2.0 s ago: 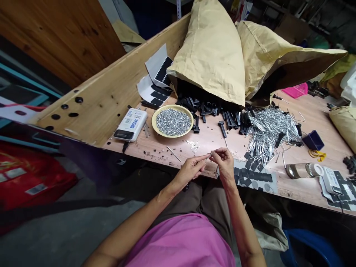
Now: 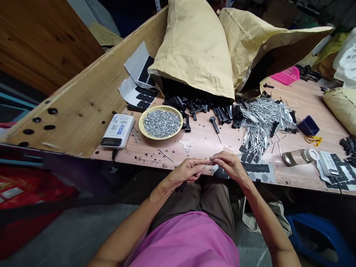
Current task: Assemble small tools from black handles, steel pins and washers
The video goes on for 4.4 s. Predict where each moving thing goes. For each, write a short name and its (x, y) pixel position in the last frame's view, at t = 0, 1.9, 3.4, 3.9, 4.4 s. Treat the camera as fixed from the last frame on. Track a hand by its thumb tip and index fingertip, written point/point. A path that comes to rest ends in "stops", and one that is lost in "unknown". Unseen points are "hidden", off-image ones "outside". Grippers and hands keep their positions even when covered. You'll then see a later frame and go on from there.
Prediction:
black handle with steel pin: (190, 175) (202, 168) (183, 164) (186, 164) (186, 165)
left hand: (208, 167)/(214, 163) (217, 160)/(221, 154) (196, 153)/(199, 149) (200, 154)/(203, 148) (202, 157)/(208, 151)
right hand: (213, 160)/(208, 161) (221, 152)/(216, 151) (198, 145)/(201, 143) (203, 148)/(206, 146) (207, 151)/(203, 150)

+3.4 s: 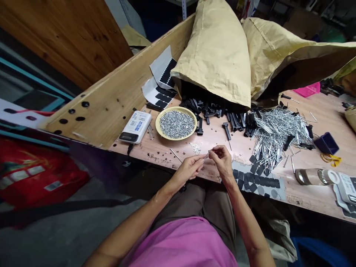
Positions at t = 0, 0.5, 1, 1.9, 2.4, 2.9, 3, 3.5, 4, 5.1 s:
black handle with steel pin: (192, 169) (196, 170) (197, 171) (201, 174) (203, 173) (203, 172) (204, 172) (206, 169) (209, 168) (183, 165)
left hand: (207, 159)/(209, 155) (212, 161)/(214, 155) (214, 165)/(219, 158) (216, 169)/(220, 166) (219, 168)/(223, 164) (219, 167)/(222, 163) (219, 166)/(222, 164) (222, 162)/(222, 162) (220, 156)/(222, 158) (197, 154)/(199, 154)
right hand: (209, 151)/(213, 150) (215, 155)/(218, 153) (219, 160)/(215, 158) (220, 164)/(218, 166) (221, 161)/(221, 163) (222, 161)/(223, 161) (223, 160)/(223, 159) (225, 153)/(220, 155) (234, 144)/(232, 148) (205, 144)/(200, 143)

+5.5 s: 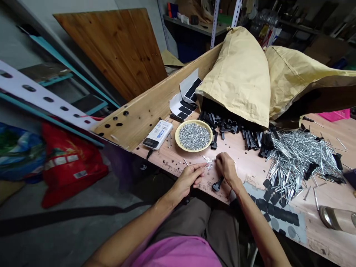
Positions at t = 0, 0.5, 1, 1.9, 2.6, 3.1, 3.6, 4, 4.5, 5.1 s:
black handle with steel pin: (190, 185) (198, 190) (200, 192) (204, 192) (209, 190) (213, 188) (231, 190) (247, 235) (260, 235) (241, 229)
left hand: (209, 167)/(210, 164) (220, 175)/(220, 169) (221, 176)/(223, 169) (226, 186)/(226, 184) (231, 184)/(227, 184) (233, 184)/(228, 183) (239, 182)/(234, 180) (251, 212)/(248, 211) (236, 207)/(238, 196) (227, 190)/(229, 180)
right hand: (218, 159)/(215, 159) (220, 167)/(224, 164) (223, 172)/(222, 169) (228, 180)/(226, 181) (231, 177)/(229, 178) (232, 176)/(228, 174) (228, 195)/(226, 187) (249, 222)/(244, 219) (260, 227)/(255, 224) (250, 225)/(246, 222)

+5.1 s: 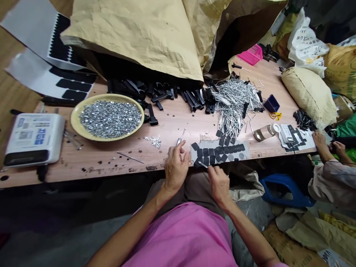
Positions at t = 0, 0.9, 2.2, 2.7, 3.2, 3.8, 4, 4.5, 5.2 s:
black handle with steel pin: (211, 171) (221, 168) (219, 178) (219, 180) (224, 169) (208, 173) (209, 172) (224, 160) (213, 169)
black handle with steel pin: (177, 147) (179, 153) (212, 173) (215, 176) (223, 167) (206, 172) (207, 170) (222, 158) (212, 167)
left hand: (186, 151)/(185, 142) (184, 144)/(183, 140) (217, 164)/(217, 164) (218, 168)/(216, 167) (205, 168)/(204, 165) (192, 159)/(188, 154) (190, 158)/(186, 152) (189, 157)/(185, 152) (189, 155)/(183, 150)
right hand: (217, 165)/(214, 165) (218, 166)/(217, 165) (215, 173)/(212, 166) (217, 173)/(212, 167) (221, 164)/(218, 159) (212, 173)/(207, 166) (211, 173)/(206, 167) (215, 168)/(212, 164) (212, 169)/(210, 168)

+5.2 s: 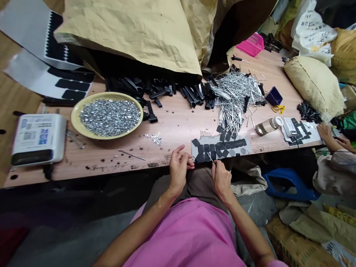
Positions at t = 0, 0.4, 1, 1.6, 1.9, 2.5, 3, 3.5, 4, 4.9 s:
black handle with steel pin: (215, 165) (240, 173) hidden hidden hidden hidden hidden hidden hidden hidden
black handle with steel pin: (214, 163) (239, 171) hidden hidden hidden hidden hidden hidden hidden hidden
bunch of black handles: hidden hidden hidden (195, 106) (184, 109) (179, 117) (185, 116) (184, 120) (188, 123) (194, 122)
left hand: (189, 151)/(184, 146) (193, 146)/(187, 141) (180, 124)/(179, 121) (165, 97)/(169, 94) (185, 114)/(183, 111) (188, 117)/(185, 118) (194, 114)/(193, 115) (195, 119)/(193, 121) (202, 124)/(199, 122) (205, 128)/(201, 124)
right hand: (213, 165)/(212, 164) (241, 172)/(241, 168) (207, 112)/(205, 113) (199, 111)/(197, 108) (197, 109)/(191, 112) (194, 98)/(196, 92) (194, 123)/(192, 124) (207, 95)/(204, 95) (204, 126)/(199, 124) (222, 115)/(219, 118)

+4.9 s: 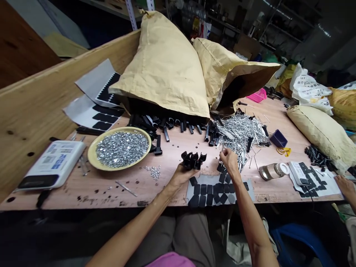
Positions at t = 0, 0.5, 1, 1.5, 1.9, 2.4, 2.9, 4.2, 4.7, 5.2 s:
bunch of black handles: (192, 161) (197, 162) (196, 165) (188, 161) (196, 160) (198, 161) (199, 161) (201, 155) (202, 155) (205, 164)
steel pin: (222, 150) (212, 155) (212, 155) hidden hidden hidden hidden hidden hidden hidden
steel pin: hidden hidden hidden hidden hidden hidden hidden (223, 152) (226, 147) (208, 154)
left hand: (202, 169)/(199, 163) (203, 170)/(199, 166) (204, 173)/(199, 169) (195, 166)/(192, 162) (195, 164)/(191, 165) (199, 167)/(196, 165) (201, 166)/(197, 166) (204, 163)/(199, 160) (200, 161)/(198, 159) (201, 166)/(203, 168)
right hand: (221, 154)/(219, 156) (218, 148)/(223, 138) (213, 153)/(214, 150) (203, 160)/(202, 162) (217, 146)/(220, 136) (207, 150)/(209, 146) (207, 152)/(204, 149) (225, 157)/(223, 157) (225, 145)/(223, 146) (211, 157)/(209, 158)

